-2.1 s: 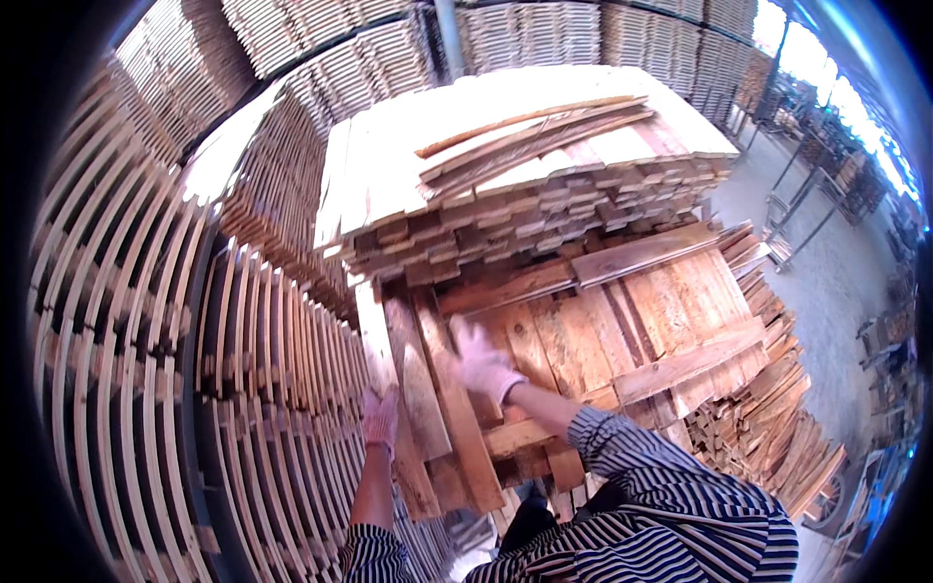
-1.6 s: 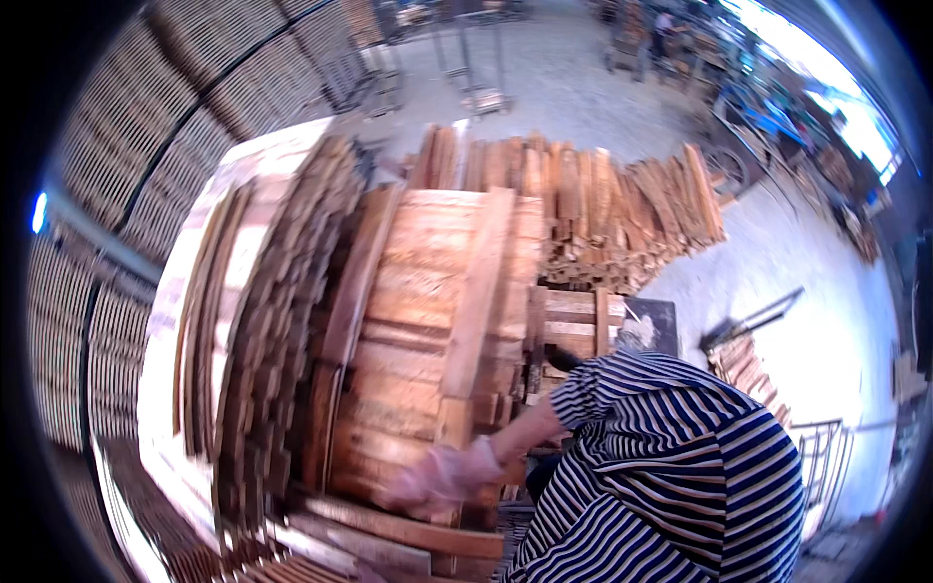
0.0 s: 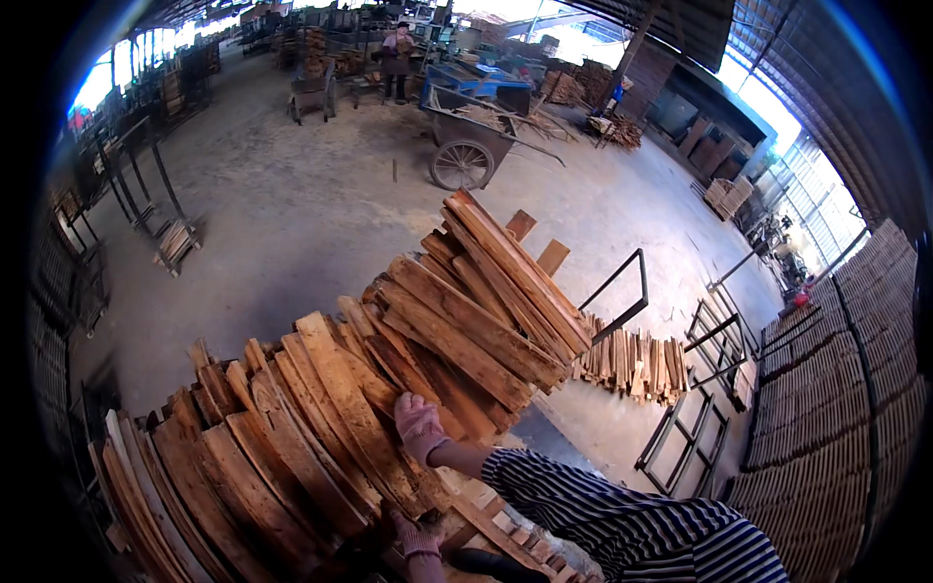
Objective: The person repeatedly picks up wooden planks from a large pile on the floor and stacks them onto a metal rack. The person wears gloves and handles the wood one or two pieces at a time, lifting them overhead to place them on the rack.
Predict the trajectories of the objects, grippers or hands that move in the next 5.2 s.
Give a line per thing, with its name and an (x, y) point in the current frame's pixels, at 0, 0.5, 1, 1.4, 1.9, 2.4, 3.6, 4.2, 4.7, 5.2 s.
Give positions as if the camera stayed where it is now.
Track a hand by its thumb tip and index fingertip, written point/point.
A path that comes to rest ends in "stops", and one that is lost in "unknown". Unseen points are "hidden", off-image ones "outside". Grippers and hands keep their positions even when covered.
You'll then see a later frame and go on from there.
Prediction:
light tan wooden plank: (350, 408) (331, 412) (337, 420) (339, 416) (337, 417) (372, 474) hidden hidden hidden hidden
wide reddish wooden plank: (359, 404) (346, 406) (346, 408) (348, 407) (350, 411) (384, 475) hidden hidden hidden hidden
bark-edged wooden plank: (364, 396) (361, 401) (352, 392) (357, 392) (362, 398) (394, 467) hidden hidden hidden hidden
left hand: (386, 508)/(412, 500) (379, 510)/(402, 503) (395, 504)/(413, 497) (375, 498)/(396, 482) (366, 483)/(386, 466) (407, 532)/(416, 516) unknown
right hand: (391, 414)/(386, 403) (367, 455)/(385, 434) (378, 468)/(394, 419) (373, 452)/(392, 412) (380, 465)/(401, 422) (394, 472)/(432, 442) unknown

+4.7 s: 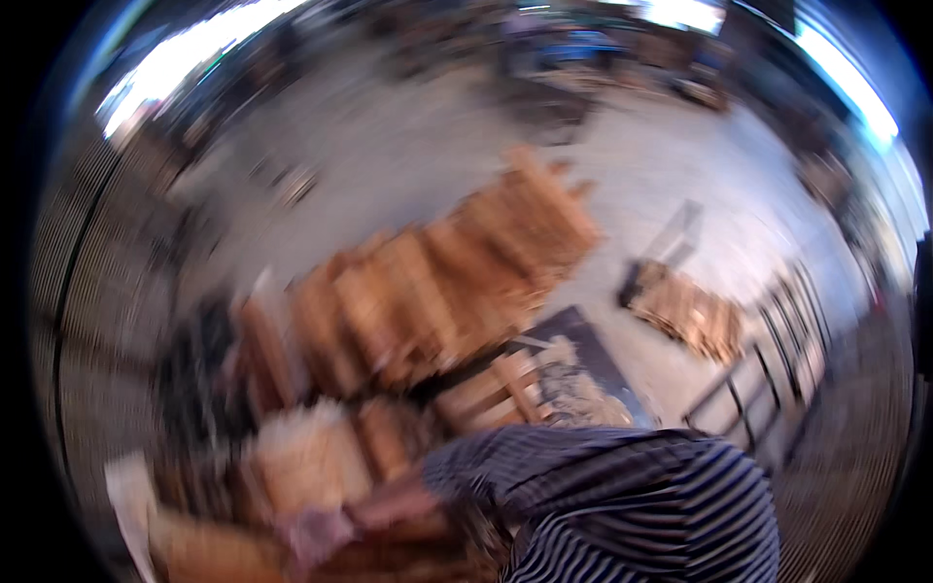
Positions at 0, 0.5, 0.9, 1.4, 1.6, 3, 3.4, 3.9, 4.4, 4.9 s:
bark-edged wooden plank: (298, 558) (318, 575) (322, 573) outside outside (327, 538) outside outside hidden hidden
pale tapered wooden plank: hidden hidden hidden hidden hidden hidden hidden hidden (405, 293) (403, 270)
left hand: (328, 537)/(327, 521) outside outside outside outside outside outside outside (484, 440)/(484, 433) (456, 356)/(450, 369)
right hand: (328, 539)/(302, 495) (350, 547)/(304, 522) (334, 533)/(285, 523) outside outside (337, 524)/(293, 514) outside outside (480, 400)/(481, 389) (418, 306)/(441, 278)

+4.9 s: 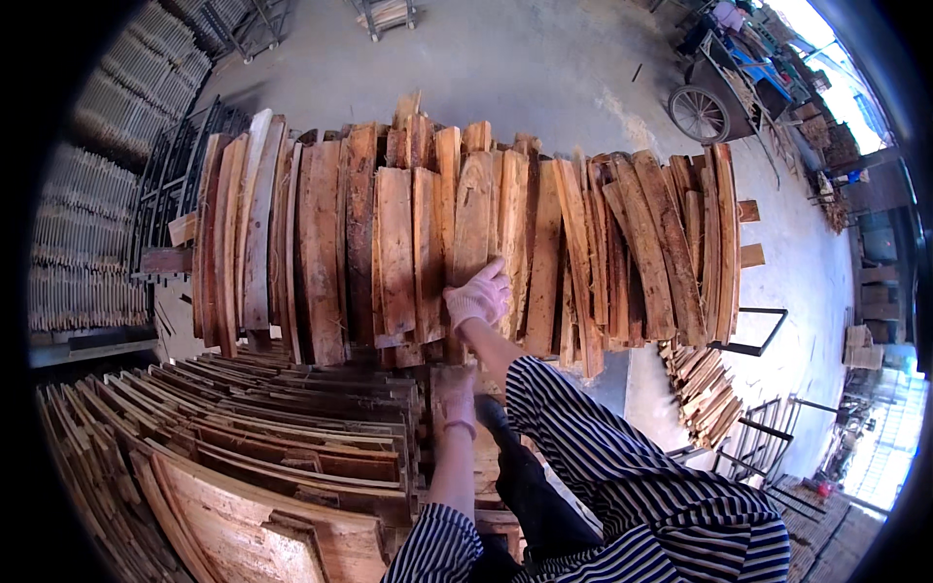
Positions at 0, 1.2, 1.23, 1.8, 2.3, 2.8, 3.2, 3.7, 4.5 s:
pale tapered wooden plank: (471, 233) (551, 265) (555, 274) outside outside outside outside outside outside
orange-brown wooden plank: (507, 233) (523, 286) (528, 293) (318, 532) outside outside outside outside outside
left hand: (476, 361)/(459, 365) (575, 409)/(546, 395) (587, 419)/(556, 403) outside outside outside outside outside outside
right hand: (462, 286)/(517, 259) (539, 298)/(526, 302) (547, 308)/(531, 312) outside outside outside outside outside outside

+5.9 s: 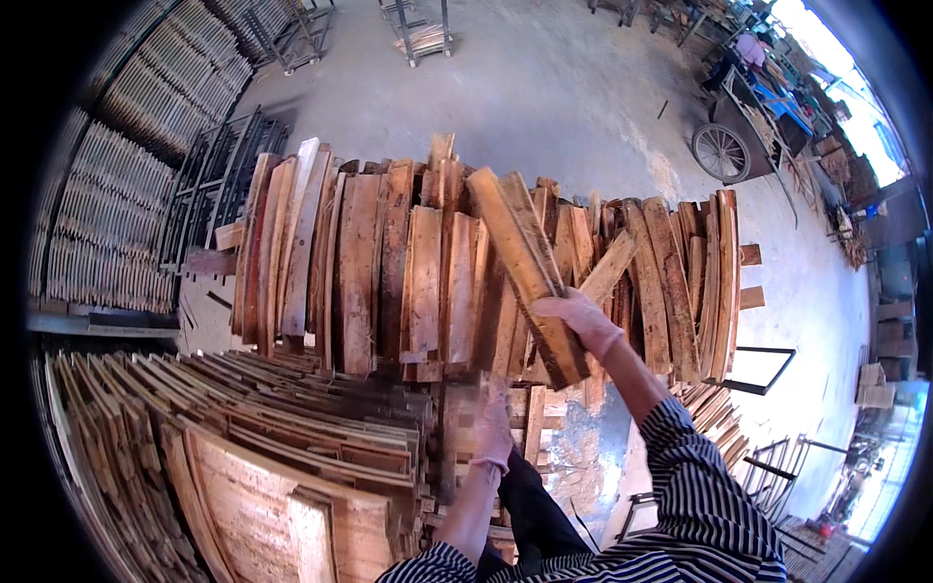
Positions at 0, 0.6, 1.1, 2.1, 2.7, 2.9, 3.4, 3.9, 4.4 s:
golden bark-edged plank: (539, 270) (324, 557) outside outside outside outside outside stops
long brown wooden plank: (518, 277) (309, 541) outside outside outside outside outside hidden hidden
left hand: (495, 378)/(502, 379) (304, 573)/(320, 548) outside outside outside outside outside outside (444, 338)/(400, 338)
right hand: (536, 307)/(537, 299) outside outside outside outside outside outside outside (496, 390)/(499, 379)

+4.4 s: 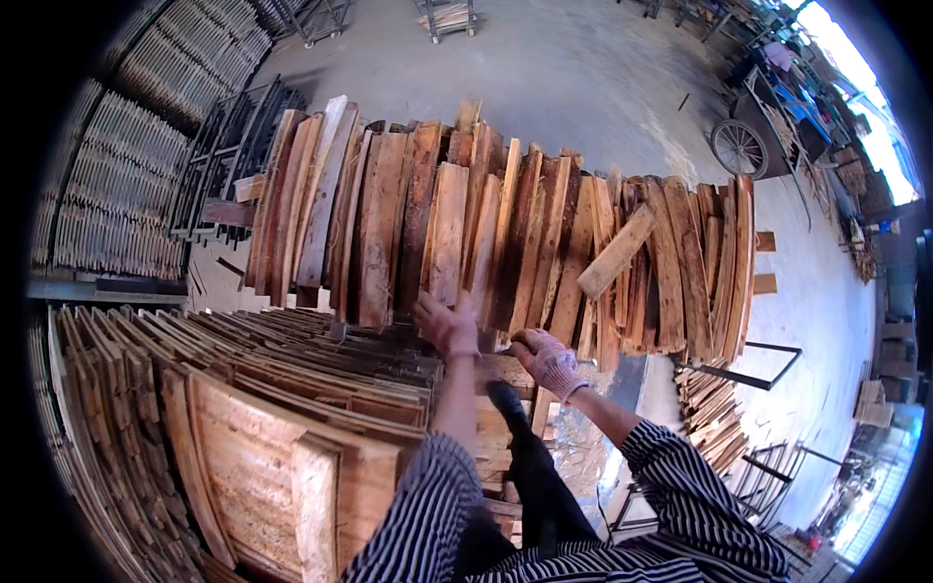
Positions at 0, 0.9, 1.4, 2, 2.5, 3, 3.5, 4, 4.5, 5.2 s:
short pale wooden plank: hidden hidden (550, 238) (543, 331) (466, 377) (309, 558) (309, 578) (281, 523) (296, 507) (296, 507)
dark bark-covered plank: hidden hidden (526, 227) (513, 346) (329, 436) outside outside outside outside outside
smooth tan wooden plank: hidden hidden (519, 236) (499, 349) (326, 460) outside outside outside outside outside
narrow golden wooden plank: hidden hidden (513, 241) (489, 352) (338, 449) outside outside outside outside outside
left hand: (465, 291)/(420, 289) (400, 336)/(416, 333) (531, 271)/(502, 279) (530, 367)/(509, 351) (358, 474)/(349, 432) outside outside outside outside outside
right hand: (514, 345)/(517, 336) (503, 278)/(530, 233) (562, 245)/(535, 262) (530, 351)/(530, 341) (427, 522)/(389, 425) outside/(259, 577) outside (276, 580)/(249, 549) outside/(255, 579) outside/(249, 575)

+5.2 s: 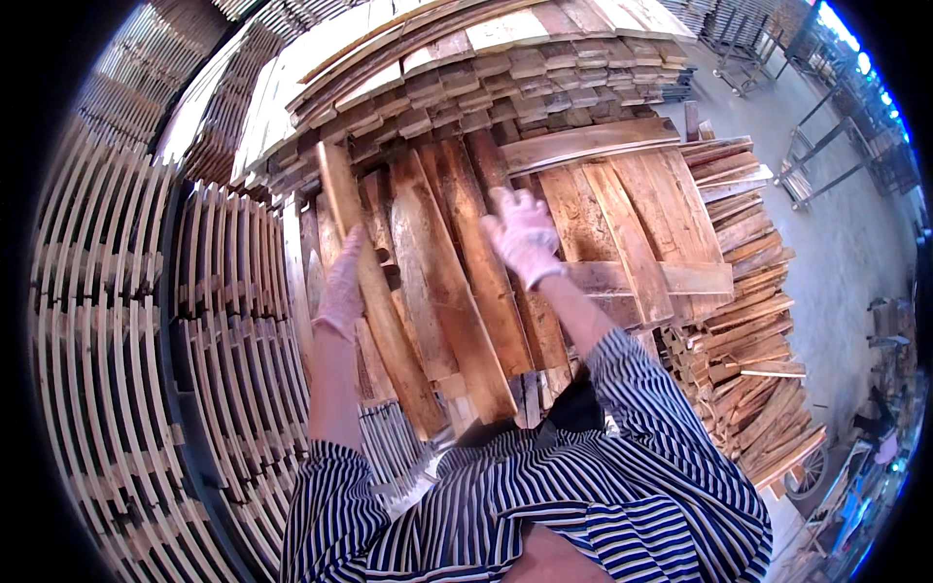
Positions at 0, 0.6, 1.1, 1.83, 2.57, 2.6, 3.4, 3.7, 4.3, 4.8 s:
smooth tan wooden plank: (452, 284) (447, 279) (475, 269) (445, 281) (560, 221) (560, 223) (551, 226) (551, 226) (551, 226) hidden
narrow golden wooden plank: (373, 291) (513, 245) (515, 248) (512, 245) (539, 262) (534, 266) (350, 282) (344, 214) (445, 182) hidden
left hand: (374, 224)/(387, 238) (460, 240)/(419, 218) (581, 300)/(573, 254) (472, 247)/(415, 224) (509, 206)/(527, 206) (498, 209)/(518, 209) (318, 283)/(338, 259) (322, 236)/(353, 236) (428, 246)/(425, 228) (695, 333)/(689, 347)
right hand: (490, 228)/(499, 200) (500, 263)/(511, 227) (687, 307)/(691, 255) (609, 244)/(630, 209) (545, 212)/(563, 181) (547, 212)/(566, 183) (426, 308)/(403, 255) (421, 207)/(383, 187) (554, 304)/(557, 269) (707, 366)/(702, 369)

